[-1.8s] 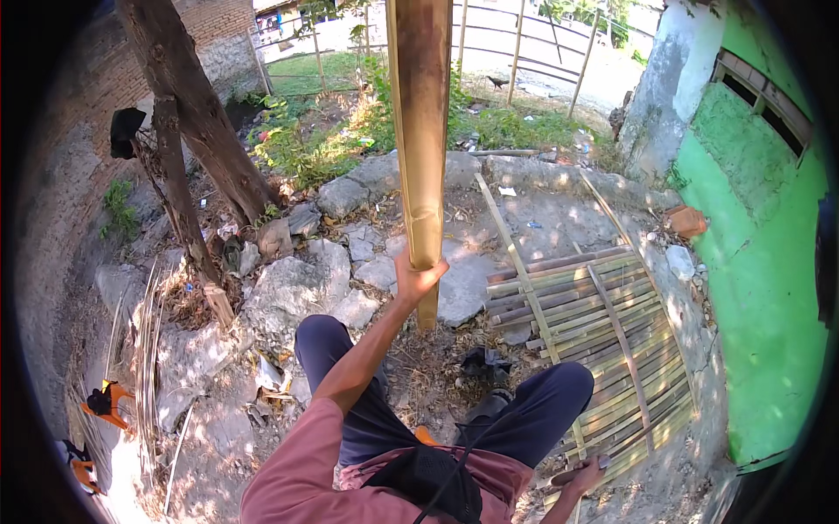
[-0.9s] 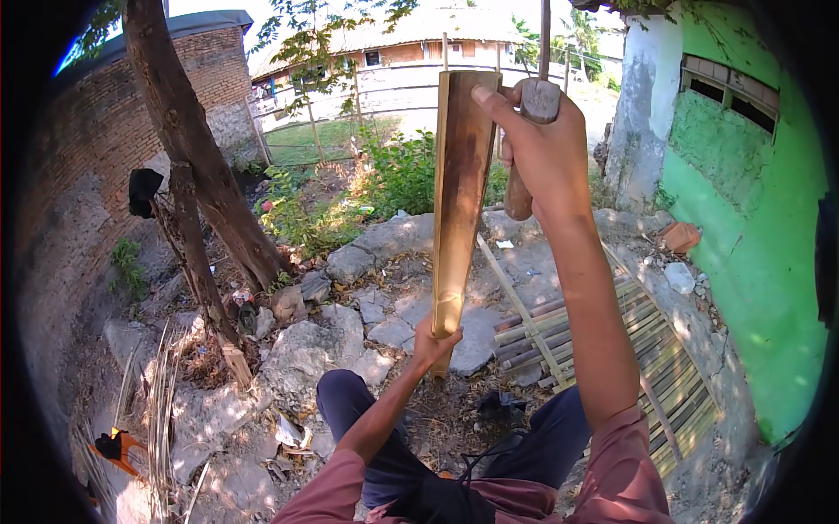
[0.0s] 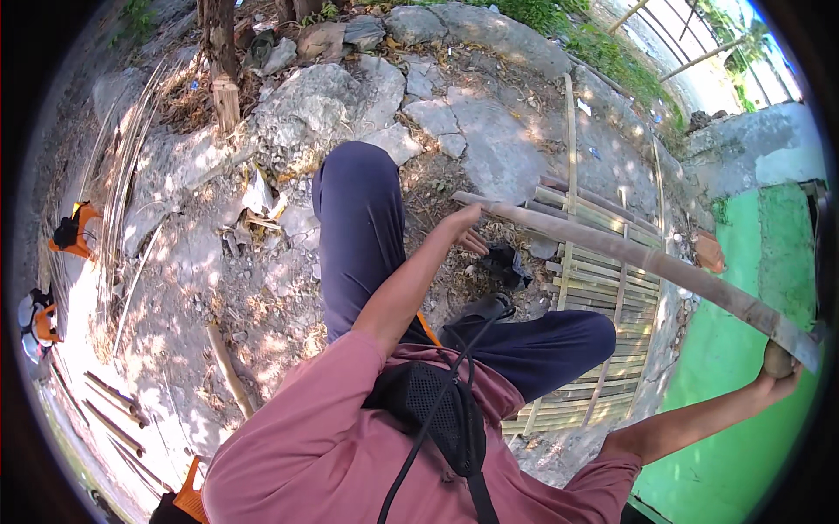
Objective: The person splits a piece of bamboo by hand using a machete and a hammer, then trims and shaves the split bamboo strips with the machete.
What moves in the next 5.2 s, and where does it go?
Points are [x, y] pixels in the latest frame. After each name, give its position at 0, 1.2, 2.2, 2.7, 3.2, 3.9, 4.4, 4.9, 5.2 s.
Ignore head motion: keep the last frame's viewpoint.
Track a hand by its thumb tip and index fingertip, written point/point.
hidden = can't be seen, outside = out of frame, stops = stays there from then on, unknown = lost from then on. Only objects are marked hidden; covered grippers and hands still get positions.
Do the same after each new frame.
long split bamboo half: [629, 253] [590, 168] [453, 38] [575, 197] [583, 238] stops
machete with wooden handle: [806, 347] [716, 377] [644, 267] [666, 292] [694, 312] [681, 301] stops
left hand: [481, 201]/[471, 218] [466, 58]/[478, 29] [469, 43]/[482, 39] [588, 194]/[590, 177] [593, 250]/[597, 222] [593, 252]/[596, 225] [597, 256]/[597, 228] [597, 260]/[596, 228] [593, 253]/[596, 229]
right hand: [800, 354]/[805, 333] [711, 390]/[712, 383] [595, 293]/[608, 289] [575, 335]/[595, 333] [567, 394]/[589, 391] [560, 390]/[582, 386] stops

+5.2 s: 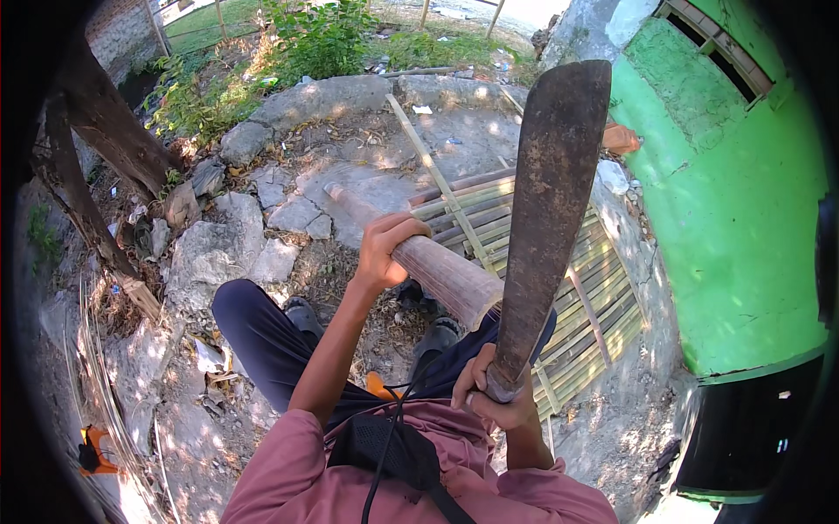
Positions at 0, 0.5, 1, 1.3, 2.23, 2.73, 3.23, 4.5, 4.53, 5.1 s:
long split bamboo half: [414, 254] [414, 253] [416, 254] [416, 254] [414, 254] [423, 242] [409, 211] [404, 197] [404, 197] [411, 199]
machete with wooden handle: [545, 233] [549, 234] [558, 235] [559, 235] [559, 235] [586, 229] [582, 212] [561, 230] [561, 230] [575, 233]
left hand: [429, 253]/[422, 230] [429, 253]/[424, 230] [432, 256]/[426, 231] [432, 258]/[426, 231] [433, 254]/[424, 230] [421, 249]/[427, 224] [411, 235]/[432, 192] [418, 213]/[416, 191] stops
right hand: [469, 394]/[483, 379] [469, 393]/[484, 377] [469, 394]/[484, 377] [468, 393]/[484, 378] [468, 393]/[483, 378] [474, 378]/[492, 357] [457, 344]/[479, 319] [447, 334]/[480, 308] stops

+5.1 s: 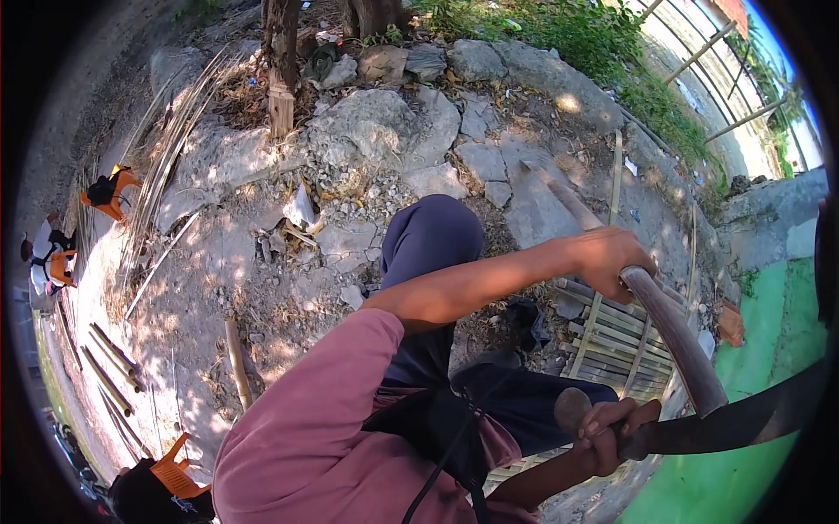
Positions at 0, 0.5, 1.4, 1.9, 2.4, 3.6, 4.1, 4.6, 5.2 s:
long split bamboo half: [634, 278] [657, 301] [723, 197] [715, 171] [572, 109] [567, 183] [633, 231] [679, 270] [701, 226]
machete with wooden handle: [721, 430] [760, 445] hidden hidden hidden [662, 333] [745, 410] hidden hidden
left hand: [629, 299]/[642, 281] [654, 318]/[664, 303] [742, 229]/[735, 211] [738, 207]/[721, 191] outside outside/[301, 13] [430, 86]/[459, 98] [493, 188]/[522, 198] [479, 198]/[495, 226]
right hand: [596, 420]/[627, 420] [636, 449]/[666, 448] unknown

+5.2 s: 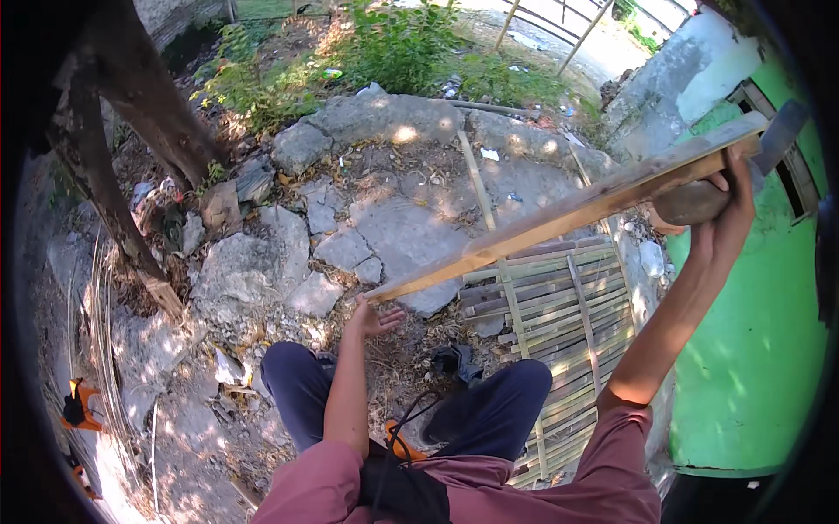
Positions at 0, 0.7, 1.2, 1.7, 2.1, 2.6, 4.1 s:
long split bamboo half: [557, 220] [483, 22] [303, 58] [217, 112] [193, 69] [233, 75] [270, 158]
machete with wooden handle: [767, 147] [610, 11] [490, 6] [269, 25] [250, 33] [280, 25] [331, 131]
left hand: [354, 285]/[384, 298] [500, 43]/outside [309, 68]/[363, 16] [223, 99]/[306, 63] outside/[307, 30] [238, 76]/[300, 23] [374, 129]/[405, 98]
right hand: [730, 147]/[730, 141] [508, 35]/[548, 53] [639, 515]/[665, 421] outside outside outside/[181, 451] outside/[348, 454]

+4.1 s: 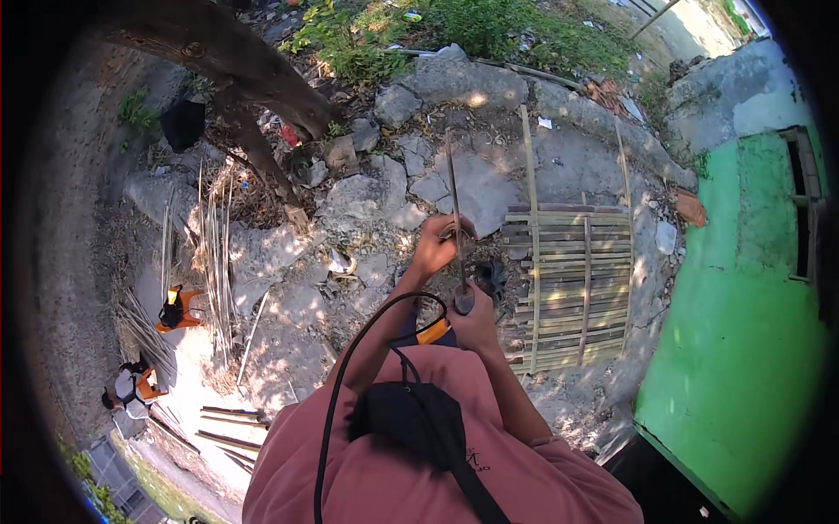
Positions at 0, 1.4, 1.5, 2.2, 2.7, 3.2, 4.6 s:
long split bamboo half: [447, 234] [467, 243] [467, 242] [465, 240] [462, 237] [423, 224] [452, 236]
machete with wooden handle: [456, 223] [454, 221] [450, 217] [440, 213] [420, 189] [383, 137] [418, 204]
hammer with teal grip: hidden [495, 323] [495, 323] [495, 323] [495, 323] [490, 328] [558, 330]
left hand: [466, 231]/[472, 227] [474, 261]/[466, 271] [470, 262]/[463, 274] [450, 260]/[452, 277] [417, 234]/[417, 256] [364, 206]/[350, 228] [410, 268]/[409, 288]
right hand: [448, 301]/[454, 284] [441, 299]/[450, 281] [439, 299]/[450, 282] [453, 330]/[455, 299] [519, 331]/[519, 328] [486, 339]/[486, 340] [555, 323]/[558, 320]

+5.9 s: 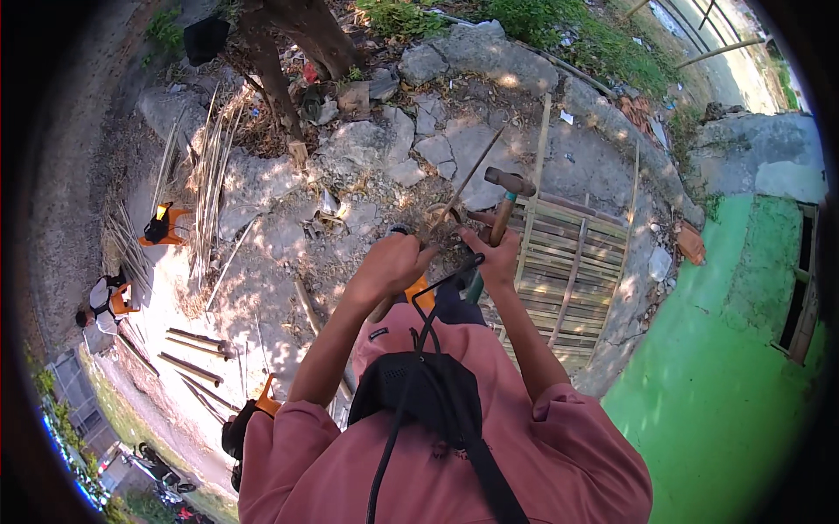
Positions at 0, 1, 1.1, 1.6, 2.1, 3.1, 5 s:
long split bamboo half: [443, 220] [446, 226] [442, 225] [424, 225] [421, 224] [423, 221] [426, 215]
machete with wooden handle: [459, 194] [461, 205] [464, 204] [450, 214] [444, 221] [456, 222] [467, 206]
hammer with teal grip: [501, 223] [476, 229] [475, 233] [454, 246] [448, 257] [452, 256] [453, 249]
left hand: [432, 247]/[410, 257] [424, 244]/[416, 229] [419, 245]/[414, 231] [394, 240]/[394, 228] [386, 251]/[389, 240] [400, 247]/[401, 234] [418, 232]/[415, 220]
right hand: [461, 228]/[471, 215] [456, 226]/[457, 210] [454, 227]/[456, 212] [436, 234]/[442, 222] [431, 241]/[439, 230] [434, 243]/[439, 233] [437, 236]/[442, 228]

